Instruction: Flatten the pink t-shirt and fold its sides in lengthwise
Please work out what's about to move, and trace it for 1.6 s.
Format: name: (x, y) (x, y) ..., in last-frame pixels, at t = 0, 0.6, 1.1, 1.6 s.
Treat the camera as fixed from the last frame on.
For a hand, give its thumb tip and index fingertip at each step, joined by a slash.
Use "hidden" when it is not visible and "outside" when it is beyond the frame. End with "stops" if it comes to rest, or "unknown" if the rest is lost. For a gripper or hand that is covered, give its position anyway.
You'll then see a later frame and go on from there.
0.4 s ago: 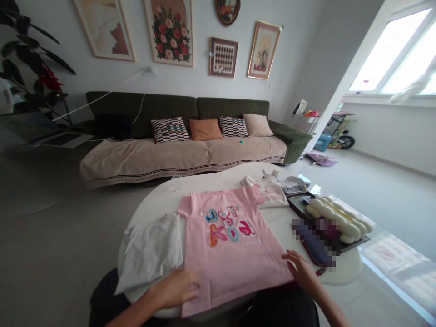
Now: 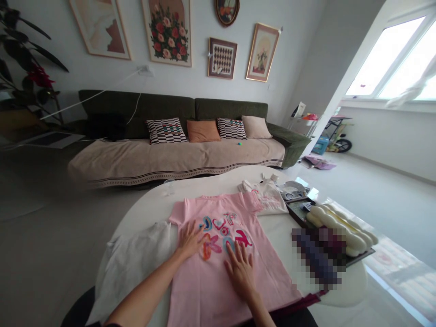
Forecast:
pink t-shirt: (223, 253) (220, 243) (218, 238) (222, 244)
left hand: (207, 238)/(205, 225) (206, 219)/(203, 208) (207, 220)/(202, 208) unknown
right hand: (226, 261)/(227, 245) (226, 259)/(226, 245) (221, 209)/(222, 200) (206, 242)/(207, 225)

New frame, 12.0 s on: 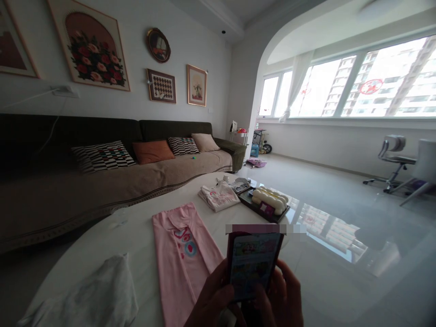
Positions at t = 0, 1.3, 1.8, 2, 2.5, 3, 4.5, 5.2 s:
smartphone in maroon case: (253, 265) (251, 259) (251, 256) (251, 255) (251, 254) (251, 252) (253, 253) (255, 253)
left hand: (232, 290)/(239, 256) (236, 284)/(242, 251) (238, 287)/(230, 238) (239, 289)/(231, 238) (241, 294)/(232, 240) (242, 292)/(232, 238) (240, 272)/(237, 237) (244, 286)/(233, 239)
right hand: (264, 284)/(273, 259) (261, 283)/(274, 243) (255, 291)/(275, 243) (262, 284)/(273, 241) (251, 289)/(274, 237) (267, 276)/(273, 233) (265, 278)/(278, 237) (263, 275)/(278, 236)

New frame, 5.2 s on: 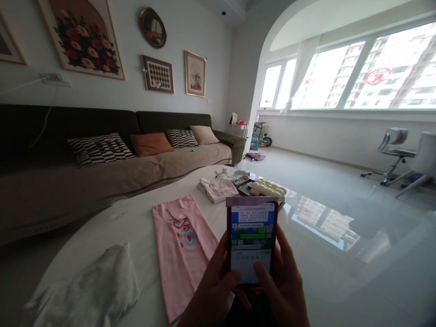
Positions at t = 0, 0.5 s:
left hand: (240, 273)/(230, 229) (238, 263)/(233, 225)

